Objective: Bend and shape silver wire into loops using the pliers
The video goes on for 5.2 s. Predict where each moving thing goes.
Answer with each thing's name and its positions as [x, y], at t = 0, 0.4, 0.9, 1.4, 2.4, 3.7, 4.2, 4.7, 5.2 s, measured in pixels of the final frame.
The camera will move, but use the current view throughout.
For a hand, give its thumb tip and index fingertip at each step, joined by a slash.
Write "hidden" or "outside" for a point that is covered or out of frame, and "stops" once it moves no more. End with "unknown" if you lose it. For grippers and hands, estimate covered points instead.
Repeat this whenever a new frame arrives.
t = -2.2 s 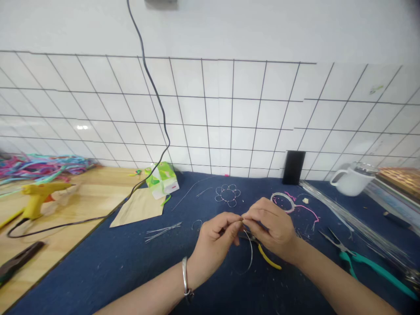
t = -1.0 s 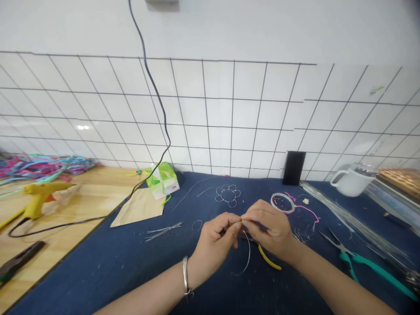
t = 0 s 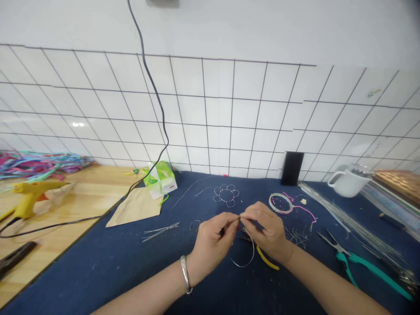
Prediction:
large silver wire loop: [240, 243] [239, 244] [238, 243] [238, 244] [237, 243] [236, 246] [236, 245] [234, 240] [232, 239]
left hand: [236, 223]/[240, 225] [235, 224]/[241, 223] [235, 224]/[241, 222] [234, 224]/[240, 222] [234, 226]/[241, 220] [233, 229]/[240, 222] [233, 229]/[241, 222] [232, 228]/[239, 220] [229, 230]/[239, 222]

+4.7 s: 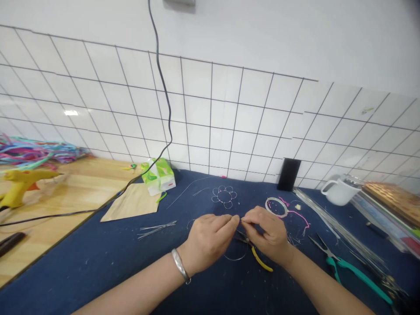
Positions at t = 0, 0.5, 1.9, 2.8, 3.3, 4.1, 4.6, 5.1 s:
large silver wire loop: [234, 240] [232, 238] [239, 248] [238, 247] [238, 249] [237, 246] [236, 245] [235, 243]
left hand: [233, 228]/[240, 220] [230, 230]/[240, 223] [240, 224]/[238, 231] [239, 221]/[236, 230] [240, 222]/[237, 229] [239, 221]/[237, 228] stops
right hand: [247, 225]/[243, 224] [247, 228]/[240, 227] [247, 226]/[246, 232] [248, 224]/[243, 222] [248, 223]/[243, 227] stops

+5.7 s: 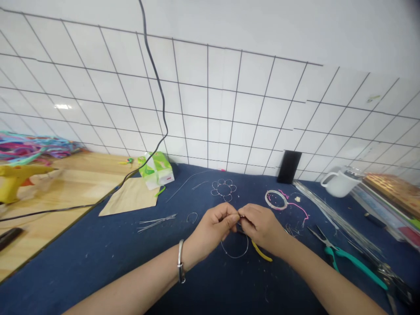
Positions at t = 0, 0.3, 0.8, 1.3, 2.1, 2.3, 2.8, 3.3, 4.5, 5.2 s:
large silver wire loop: [234, 238] [232, 238] [231, 242] [229, 234] [226, 233] [230, 235] [232, 236] [228, 242] [234, 235] [231, 237]
right hand: [242, 219]/[238, 223] [244, 213]/[238, 213] [241, 219]/[238, 221] [245, 213]/[243, 217] [240, 218]/[236, 217] [242, 217]/[238, 211] [244, 215]/[242, 217] [242, 224]/[239, 225] [245, 213]/[244, 213] [242, 218]/[240, 221]

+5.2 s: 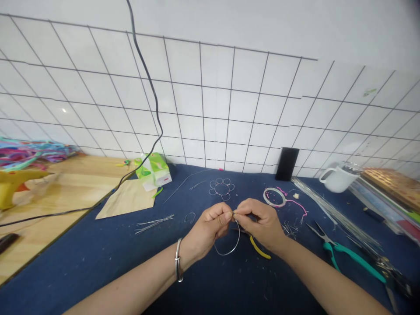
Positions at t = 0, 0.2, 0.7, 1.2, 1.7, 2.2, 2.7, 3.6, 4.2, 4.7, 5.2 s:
left hand: [231, 212]/[229, 222] [231, 211]/[228, 222] [230, 211]/[229, 220] [231, 211]/[229, 221] [230, 210]/[228, 221] [231, 211]/[228, 222] [232, 212]/[229, 222] [232, 212]/[236, 216] [230, 210]/[233, 217] stops
right hand: [238, 216]/[236, 219] [236, 217]/[234, 216] [238, 213]/[232, 210] [238, 213]/[233, 213] [238, 212]/[234, 208] [239, 213]/[237, 216] [237, 215]/[235, 214] [245, 212]/[237, 212] [244, 212]/[238, 211] [244, 213]/[236, 213] [243, 217]/[235, 214]

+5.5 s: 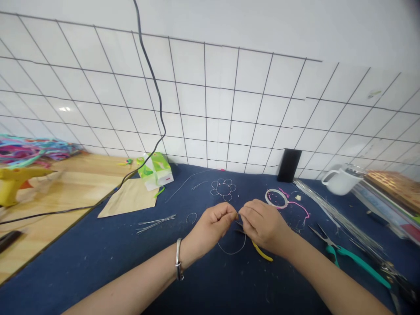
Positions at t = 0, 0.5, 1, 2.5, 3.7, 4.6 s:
large silver wire loop: [231, 234] [232, 235] [234, 237] [230, 233] [236, 249] [230, 253]
yellow-handled pliers: [254, 242] [254, 242] [254, 242] [258, 232] [265, 233] [262, 238]
left hand: [234, 213]/[235, 222] [235, 214]/[235, 223] [235, 214]/[235, 222] [237, 216]/[241, 222] [245, 230]/[250, 235] [246, 234]/[243, 238]
right hand: [246, 218]/[240, 219] [247, 217]/[242, 220] [249, 212]/[244, 216] [262, 232]/[259, 231] [262, 234]/[265, 230] [259, 241]/[264, 238]

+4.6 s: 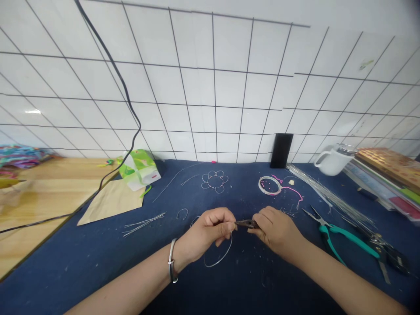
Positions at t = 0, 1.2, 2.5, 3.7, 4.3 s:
large silver wire loop: [219, 247] [214, 246] [237, 241] [237, 234] [221, 237]
left hand: [236, 225]/[233, 230] [235, 228]/[236, 233] [236, 223]/[234, 227] [234, 216]/[236, 218] [235, 220]/[237, 220]

